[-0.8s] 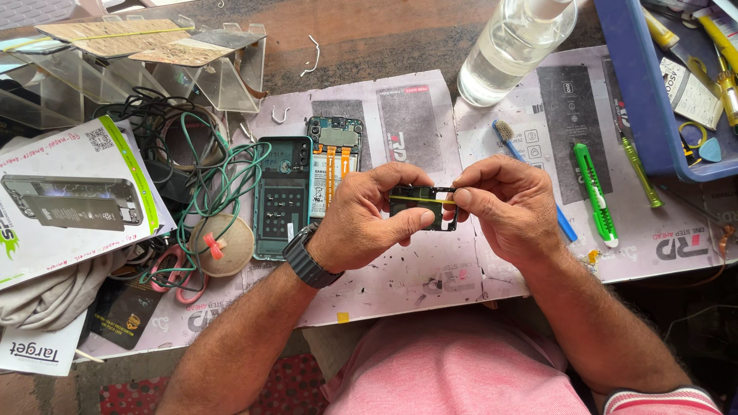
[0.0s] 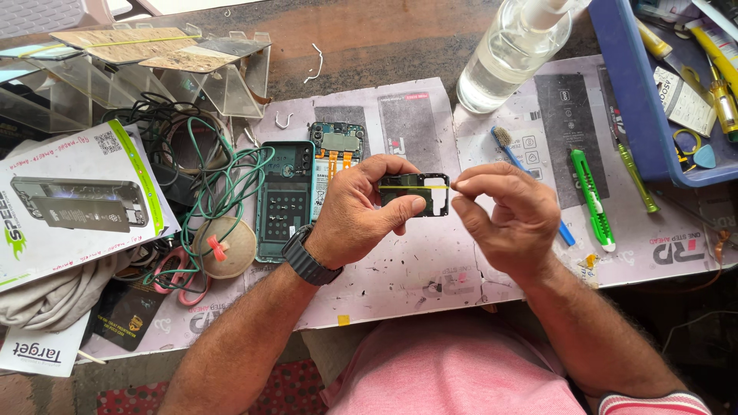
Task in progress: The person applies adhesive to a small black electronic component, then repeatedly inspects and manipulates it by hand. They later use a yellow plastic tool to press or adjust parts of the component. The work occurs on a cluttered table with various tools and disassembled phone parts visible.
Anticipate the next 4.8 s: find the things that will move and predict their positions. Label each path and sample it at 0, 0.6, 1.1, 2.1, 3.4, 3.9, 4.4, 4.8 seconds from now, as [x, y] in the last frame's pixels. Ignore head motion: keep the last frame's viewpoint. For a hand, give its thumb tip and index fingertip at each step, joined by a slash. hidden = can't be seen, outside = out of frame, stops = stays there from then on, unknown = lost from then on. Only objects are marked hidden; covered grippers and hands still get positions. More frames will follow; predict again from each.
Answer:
small black phone frame component: [415, 196] [415, 200] [419, 197] [410, 183] [409, 185] [416, 181] [424, 181] [424, 180]
thin yellow adhesive strip: [416, 187] [415, 195] [417, 189] [415, 175] [416, 176] [427, 174] [425, 183] [426, 195]
left hand: [421, 206]/[419, 180] [426, 212]/[423, 154] [425, 203]/[401, 169] [404, 175]/[386, 155] [398, 177]/[385, 153] [410, 182]/[389, 156] [411, 181]/[413, 156] [389, 178]/[399, 153]
right hand: [455, 200]/[465, 186] [441, 194]/[444, 184] [443, 192]/[452, 188] [443, 197]/[454, 194] [447, 197]/[457, 194] [455, 199]/[450, 187] [454, 206]/[460, 185] [452, 204]/[462, 189]

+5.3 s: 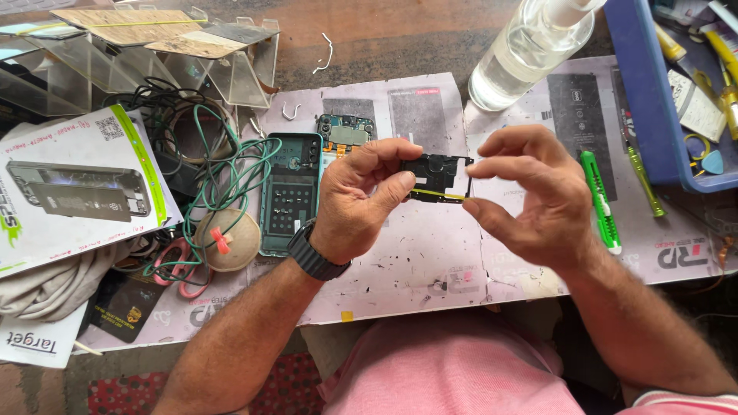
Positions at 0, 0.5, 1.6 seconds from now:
thin yellow adhesive strip: [437, 194] [444, 195] [448, 205]
right hand: [461, 204]/[471, 168] [471, 211]/[471, 184] [471, 221]/[466, 189]

